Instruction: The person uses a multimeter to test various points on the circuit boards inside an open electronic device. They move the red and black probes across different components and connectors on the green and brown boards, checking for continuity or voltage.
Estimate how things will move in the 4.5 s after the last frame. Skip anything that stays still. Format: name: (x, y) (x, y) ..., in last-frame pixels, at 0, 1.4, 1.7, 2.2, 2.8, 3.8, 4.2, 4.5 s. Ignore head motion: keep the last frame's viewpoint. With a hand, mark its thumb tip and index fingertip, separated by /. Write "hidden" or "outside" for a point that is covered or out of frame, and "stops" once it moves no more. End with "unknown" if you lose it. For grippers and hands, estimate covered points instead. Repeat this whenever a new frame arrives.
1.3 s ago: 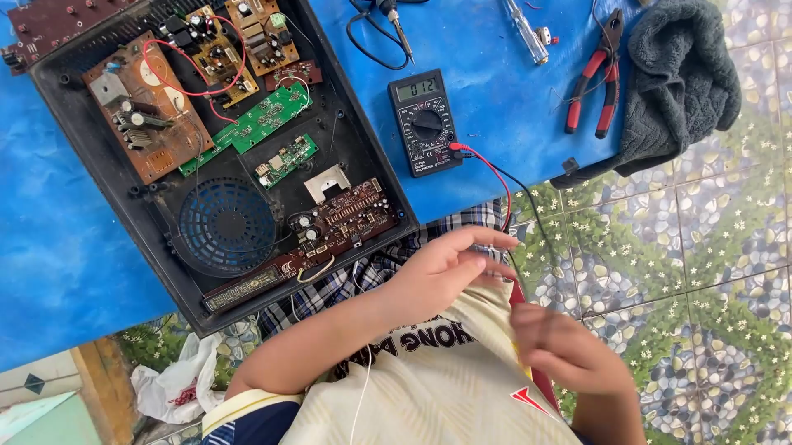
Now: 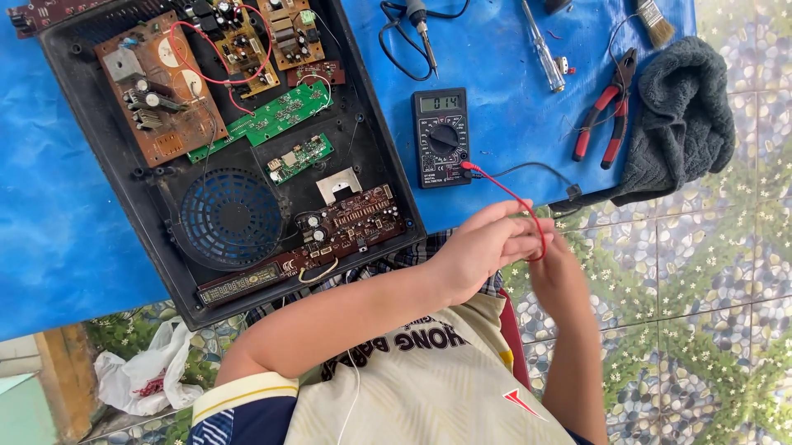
black digital multimeter: (443, 138) (443, 138) (443, 138) (443, 138) (454, 151) (446, 144) stops
red test probe with lead: (530, 213) (542, 233) (535, 245) (621, 207) (531, 184) (539, 233) (561, 227) (576, 229)
black test probe with lead: (544, 216) (532, 275) (521, 261) (502, 256) (461, 303) (413, 292) (440, 304) (449, 329)
left hand: (518, 222)/(526, 201) (523, 271)/(555, 274) (500, 249)/(530, 252) (457, 278)/(474, 272) (469, 314)/(496, 293) (397, 244)/(390, 178) (421, 279)/(441, 243) (448, 346)/(447, 331)
right hand: (534, 247)/(531, 233) (504, 291)/(485, 300) (523, 277)/(496, 276) (640, 232)/(632, 231) (480, 199)/(485, 173) (502, 288)/(491, 296) (549, 268)/(527, 291) (564, 260)/(541, 275)

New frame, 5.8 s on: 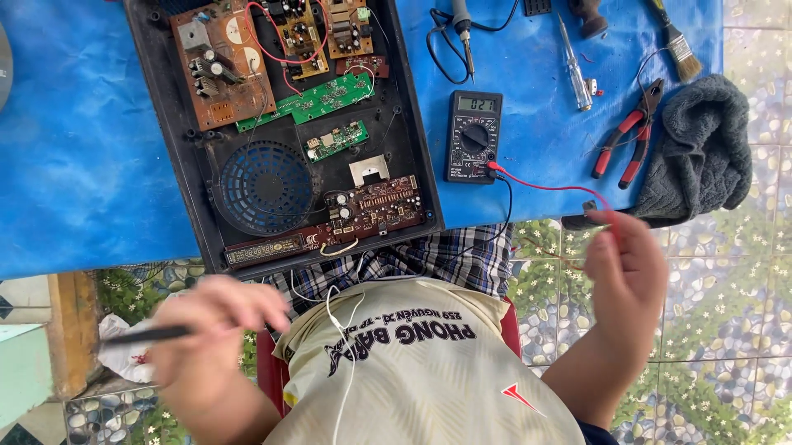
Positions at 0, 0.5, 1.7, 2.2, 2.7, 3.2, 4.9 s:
red test probe with lead: (604, 205) (467, 215) (478, 226) (439, 217) (440, 239) (472, 250) hidden
black test probe with lead: (155, 335) (434, 250) (436, 261) (406, 211) (405, 204) (401, 194) (278, 246)
left hand: (208, 331)/(227, 339) (438, 262)/(464, 258) (440, 274)/(467, 266) (423, 232)/(453, 219) (421, 218)/(450, 204) (419, 210)/(449, 195) (275, 279)/(292, 266)
right hand: (598, 242)/(597, 215) (464, 248)/(444, 238) (463, 144)/(499, 93) (517, 218)/(492, 219) (506, 266)/(505, 283) (571, 274)/(577, 288) unknown

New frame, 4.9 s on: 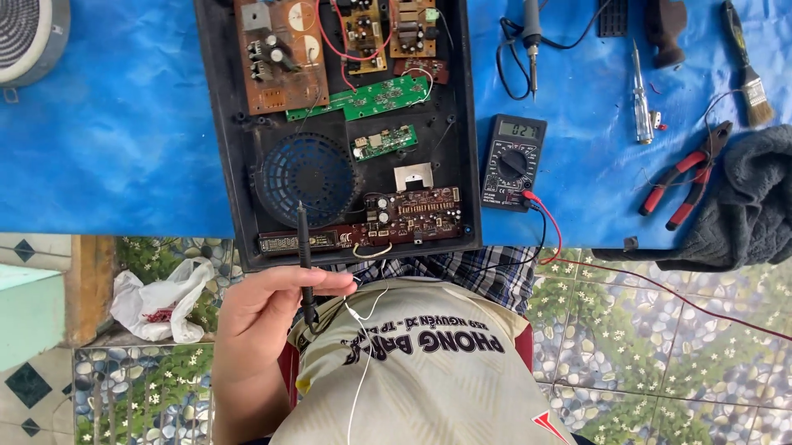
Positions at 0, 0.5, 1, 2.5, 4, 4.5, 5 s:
red test probe with lead: hidden hidden hidden (417, 85) (440, 84) stops
black test probe with lead: (304, 253) (267, 260) (283, 173) (333, 65) (361, 89) stops
left hand: (298, 286)/(317, 277) (269, 283)/(279, 257) (292, 188)/(289, 169) (329, 77)/(339, 54) (355, 102)/(364, 85) (348, 101)/(362, 84) (349, 100)/(361, 85)

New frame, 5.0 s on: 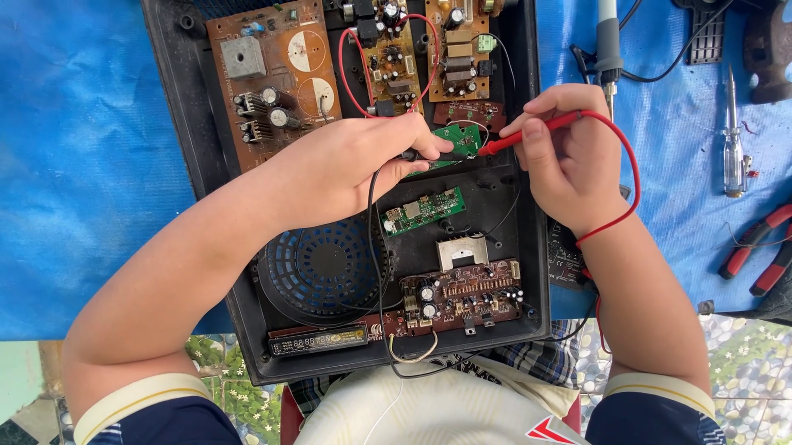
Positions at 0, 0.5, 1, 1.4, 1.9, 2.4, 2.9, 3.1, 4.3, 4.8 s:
red test probe with lead: (522, 136) (523, 138) (523, 140) (523, 138) (522, 142) (522, 139) (526, 136) (525, 136) (521, 149) (521, 152)
black test probe with lead: (423, 156) (423, 157) (423, 158) (422, 162) (420, 166) (419, 166) (418, 173) (418, 172) (425, 182) (426, 180)
left hand: (400, 170)/(423, 155) (401, 169)/(421, 157) (406, 174)/(423, 157) (406, 176)/(419, 160) (406, 179)/(423, 163) (408, 179)/(428, 162) (411, 185)/(432, 167) (408, 180)/(430, 166) (387, 194)/(442, 169) (383, 193)/(438, 170)
right hand: (531, 123)/(545, 107) (532, 126)/(543, 110) (531, 129)/(540, 114) (530, 130)/(540, 113) (528, 132)/(536, 118) (528, 127)/(538, 114) (534, 119)/(548, 112) (536, 119)/(550, 112) (525, 137)/(542, 122) (519, 142)/(537, 125)

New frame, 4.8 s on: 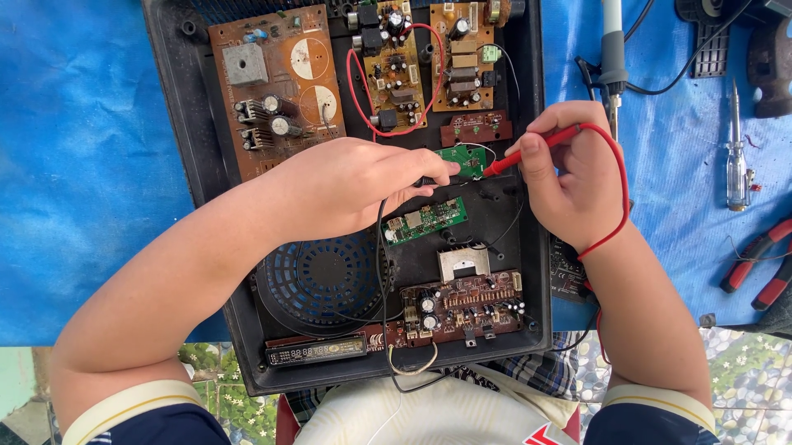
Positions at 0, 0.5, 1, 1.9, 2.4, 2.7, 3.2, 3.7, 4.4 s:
red test probe with lead: (526, 152) (524, 154) (525, 156) (525, 158) (534, 178) (500, 196) stops
black test probe with lead: (428, 182) (427, 183) (429, 183) (426, 183) (429, 185) (421, 204) (398, 221) (378, 241) (375, 257)
left hand: (384, 195)/(441, 171) (382, 198)/(441, 172) (382, 199)/(443, 172) (387, 196)/(438, 172) (411, 196)/(430, 180) (405, 216)/(416, 201) (398, 220)/(413, 213) (397, 226)/(420, 219) (398, 236)/(415, 228)
right hand: (524, 141)/(544, 124) (524, 142)/(543, 125) (525, 142)/(545, 125) (534, 142)/(555, 127) (552, 164)/(571, 146) (493, 198)/(499, 183) (487, 206)/(489, 194) (486, 202)/(492, 186) (488, 203)/(495, 183)

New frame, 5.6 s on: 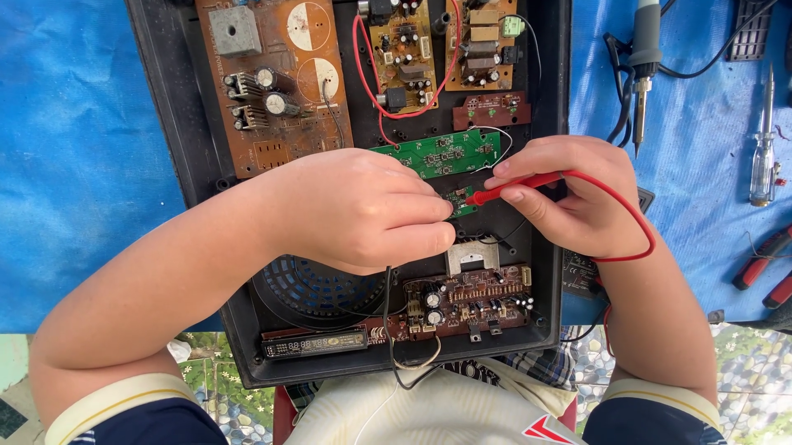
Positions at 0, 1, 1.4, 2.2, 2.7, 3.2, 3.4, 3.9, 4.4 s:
red test probe with lead: (510, 188) (527, 241) (521, 242) (479, 223) (476, 223) (475, 222) (476, 221) (490, 187) (487, 111)
black test probe with lead: (389, 274) (425, 251) (414, 252) (380, 278) (373, 305) (372, 305) (374, 304) (384, 183) (328, 157)
left hand: (423, 236)/(425, 229) (412, 254)/(441, 256) (416, 256)/(452, 252) (412, 232)/(414, 231) (430, 253)/(413, 250) (427, 254)/(413, 252) (429, 250)/(415, 249) (373, 199)/(393, 181) (333, 168)/(326, 155)
right hand: (499, 193)/(508, 171) (556, 236)/(534, 226) (532, 240)/(529, 245) (493, 256)/(495, 228) (484, 251)/(491, 230) (483, 252)/(490, 232) (485, 249)/(492, 230) (508, 192)/(512, 184) (537, 88)/(525, 97)

